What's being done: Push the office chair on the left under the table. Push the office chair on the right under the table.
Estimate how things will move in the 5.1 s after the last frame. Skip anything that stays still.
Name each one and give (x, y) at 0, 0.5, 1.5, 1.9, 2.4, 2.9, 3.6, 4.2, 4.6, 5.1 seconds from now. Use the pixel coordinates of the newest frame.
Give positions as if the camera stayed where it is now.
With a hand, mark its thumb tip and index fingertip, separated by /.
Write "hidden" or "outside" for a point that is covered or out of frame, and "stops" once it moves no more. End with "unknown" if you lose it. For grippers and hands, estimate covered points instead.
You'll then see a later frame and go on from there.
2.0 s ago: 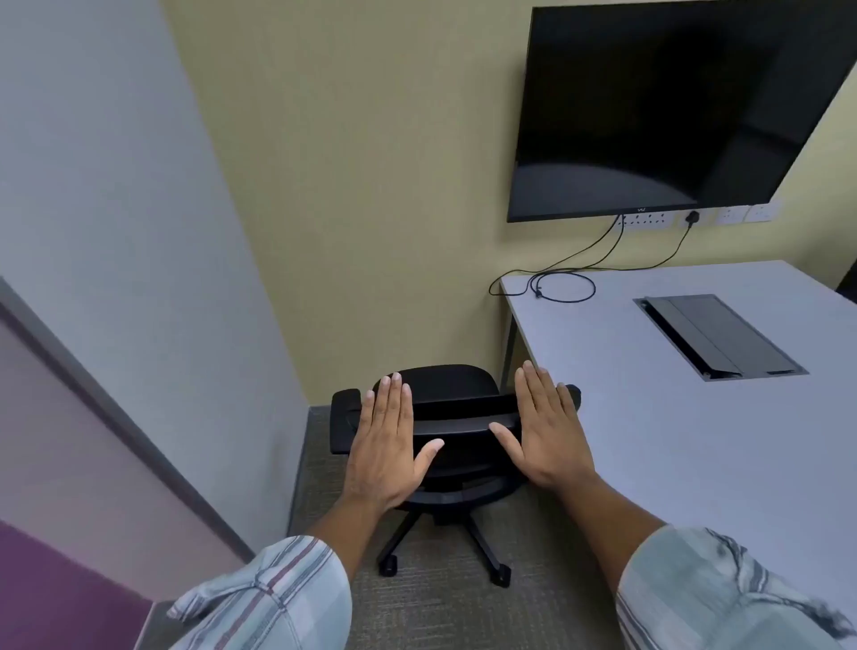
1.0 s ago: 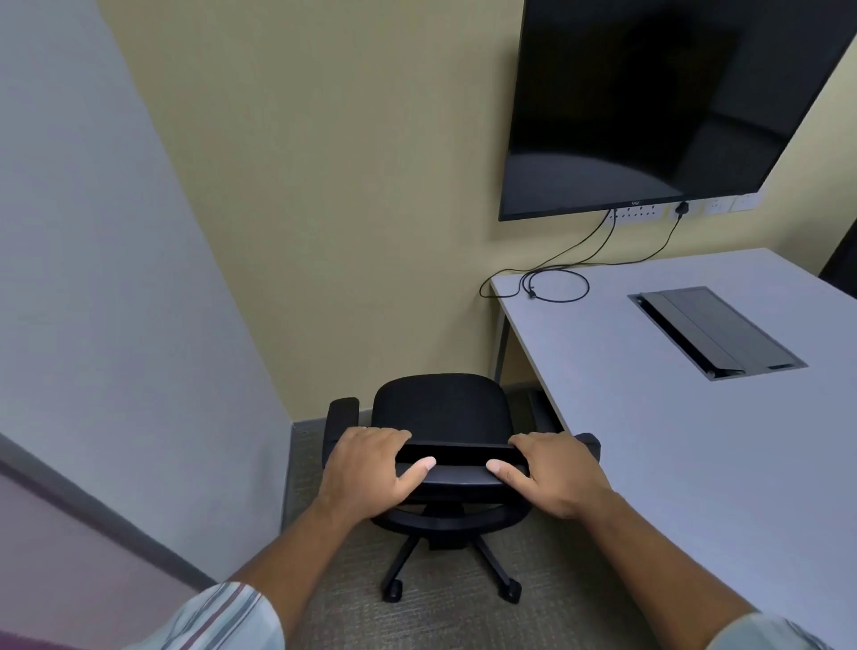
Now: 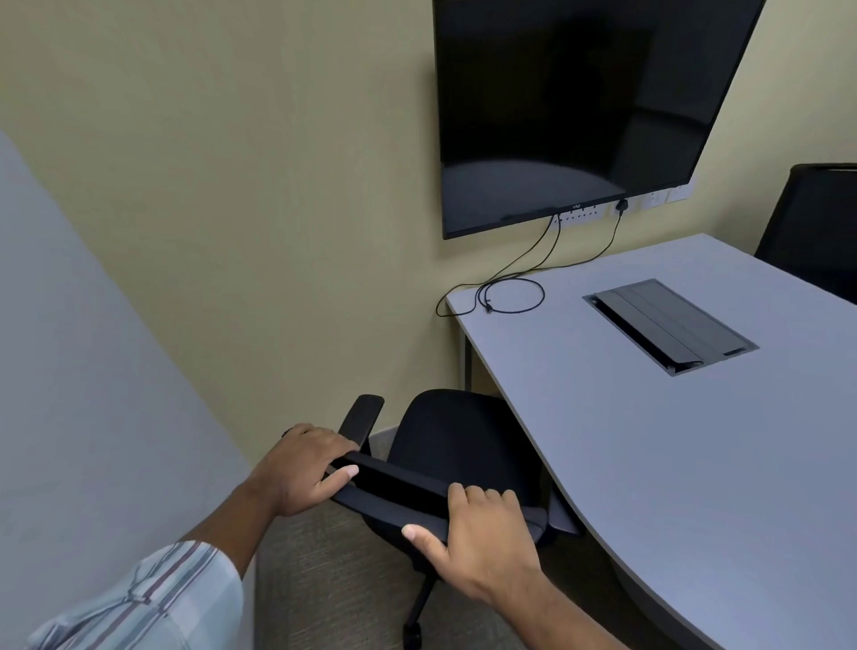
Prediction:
black mesh office chair: (435, 489) (433, 446) (418, 382) (426, 374) (424, 360) (418, 349) (427, 338) (428, 340) (526, 472) (526, 472)
left hand: (351, 465)/(355, 452) (355, 418)/(362, 409) (387, 344)/(401, 338) (403, 337)/(416, 332) (417, 317)/(431, 316) (420, 308)/(431, 310) (437, 291)/(446, 295) (435, 290)/(455, 287) (466, 307)/(501, 298) (563, 416)/(631, 389)
right hand: (407, 529)/(458, 513) (388, 474)/(444, 472) (398, 374)/(433, 414) (420, 370)/(453, 397) (435, 355)/(457, 384) (435, 340)/(443, 369) (451, 322)/(458, 349) (446, 318)/(479, 338) (478, 339)/(529, 342) (591, 464)/(680, 495)

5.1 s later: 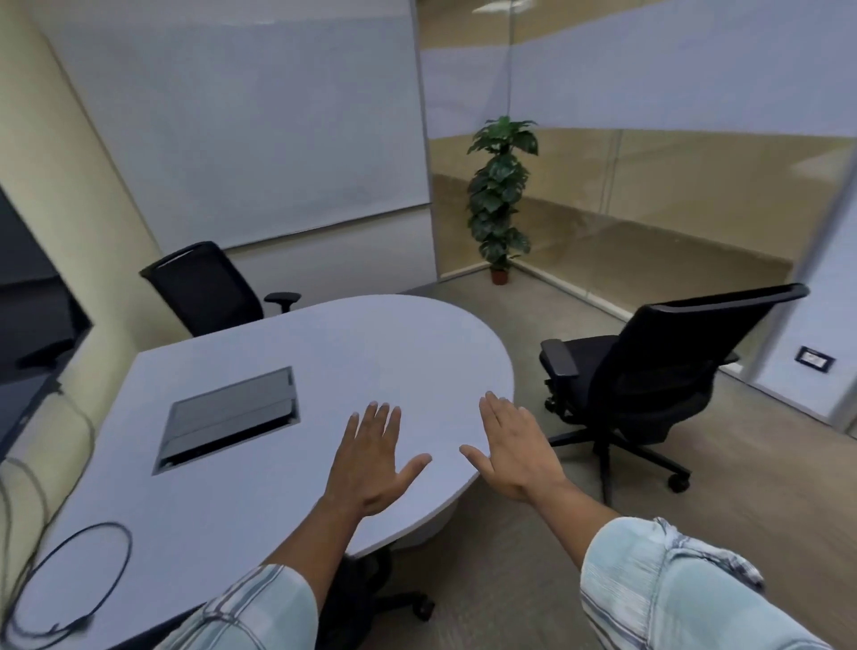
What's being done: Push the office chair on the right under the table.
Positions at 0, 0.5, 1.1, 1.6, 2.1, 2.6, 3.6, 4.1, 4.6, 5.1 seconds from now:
black mesh office chair: (636, 389) (636, 389) (636, 389) (636, 389) (649, 382) (652, 381) (634, 369) (613, 360) (579, 358) (555, 358)
left hand: (425, 451)/(393, 404) (615, 387)/(574, 352) (689, 311)/(657, 287) (711, 298)/(680, 277) (727, 295)/(681, 301) (753, 292)/(699, 301) (756, 282)/(700, 293) (735, 266)/(684, 280) (678, 260)/(644, 274) (631, 269)/(606, 280)
right hand: (464, 441)/(484, 393) (659, 395)/(683, 367) (729, 310)/(757, 286) (746, 291)/(769, 274) (754, 287)/(751, 289) (764, 284)/(758, 296) (742, 271)/(721, 273) (711, 257)/(689, 261) (664, 252)/(651, 260) (638, 257)/(639, 258)

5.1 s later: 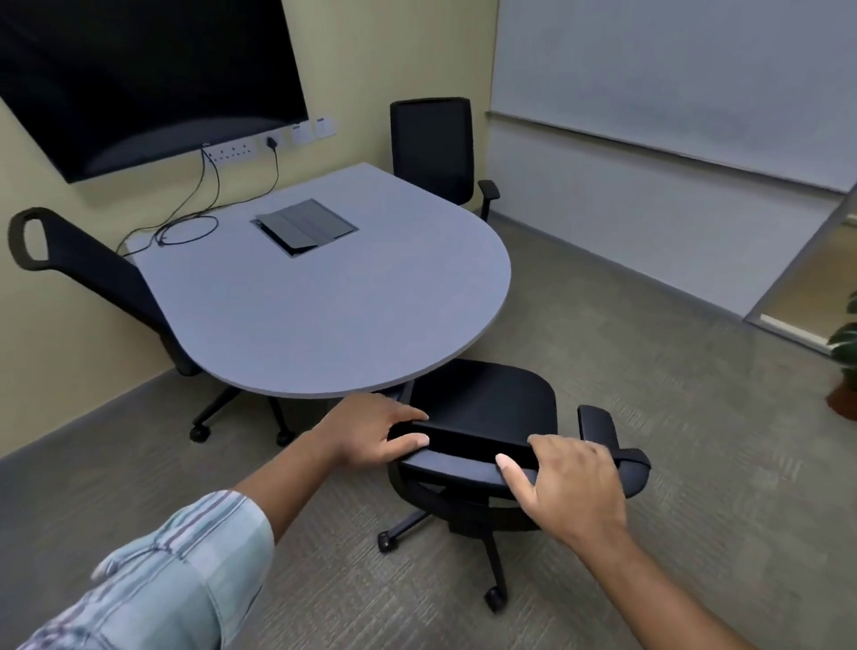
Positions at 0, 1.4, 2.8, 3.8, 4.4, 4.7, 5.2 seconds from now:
black mesh office chair: (475, 456) (512, 392) (539, 370) (565, 338) (591, 340) (614, 332) (640, 332)
left hand: (427, 432)/(430, 410) (496, 364)/(467, 380) (604, 356)/(540, 351) (612, 320)/(574, 294) (623, 335)/(567, 353) (642, 321)/(585, 345) (635, 320)/(567, 340)
right hand: (506, 456)/(546, 475) (576, 361)/(585, 362) (622, 324)/(609, 311) (630, 312)/(612, 299) (632, 312)/(620, 306) (647, 300)/(637, 306) (669, 288)/(633, 291)

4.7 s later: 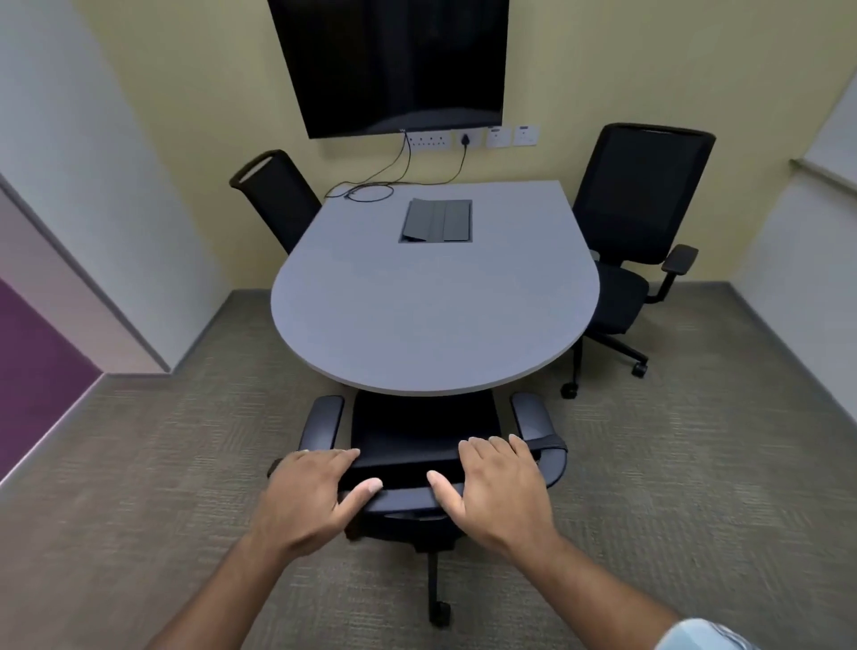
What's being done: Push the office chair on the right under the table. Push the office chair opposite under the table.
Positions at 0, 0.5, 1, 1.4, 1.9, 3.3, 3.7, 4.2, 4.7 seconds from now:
black mesh office chair: (422, 476) (425, 484) (601, 314) stops
black mesh office chair: (629, 241) (629, 241) (629, 241) (629, 241) (629, 241) (629, 241) (629, 241) (621, 223) (613, 246)
left hand: (375, 476)/(356, 455) (374, 468)/(348, 436) (536, 384)/(492, 334) (610, 305)/(569, 269) (663, 241)/(627, 216) (689, 149)/(656, 138) (682, 139)/(647, 132) (680, 128)/(641, 136) (702, 130)/(669, 134)
right hand: (434, 465)/(470, 473) (451, 472)/(475, 450) (596, 394)/(617, 347) (672, 311)/(694, 275) (720, 237)/(741, 218) (734, 131)/(737, 119) (689, 119)/(690, 103) (642, 123)/(627, 111) (644, 135)/(621, 133)

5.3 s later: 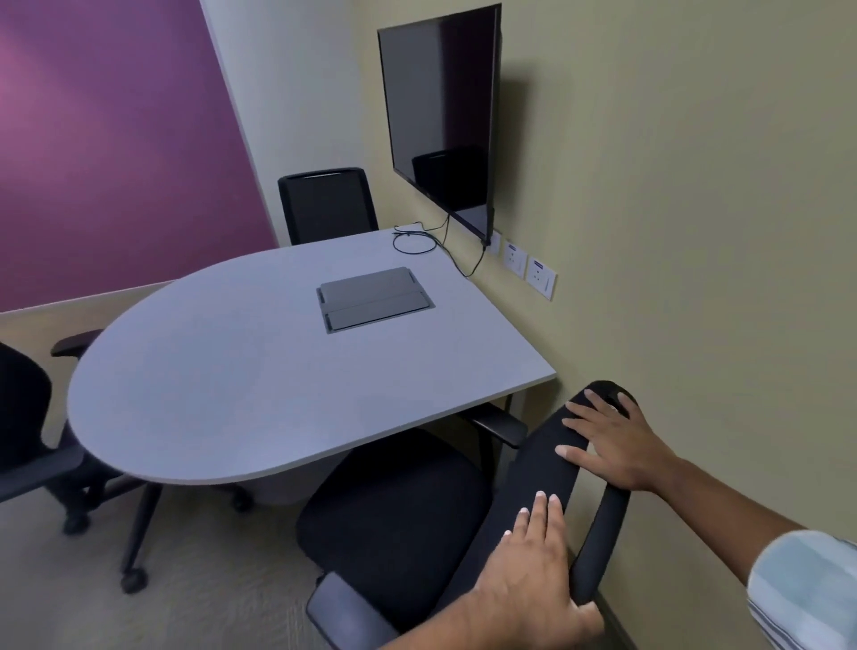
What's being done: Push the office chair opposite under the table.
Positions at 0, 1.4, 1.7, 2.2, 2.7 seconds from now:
black mesh office chair: (462, 536) (433, 544) (428, 529) (434, 506) (430, 485)
left hand: (594, 601)/(557, 493) (395, 589)/(352, 595) (393, 548)/(355, 562) (396, 478)/(361, 500) (393, 433)/(364, 453)
right hand: (560, 444)/(563, 418) (495, 553)/(502, 514) (484, 514)/(492, 484) (476, 452)/(483, 432) (464, 409)/(480, 407)

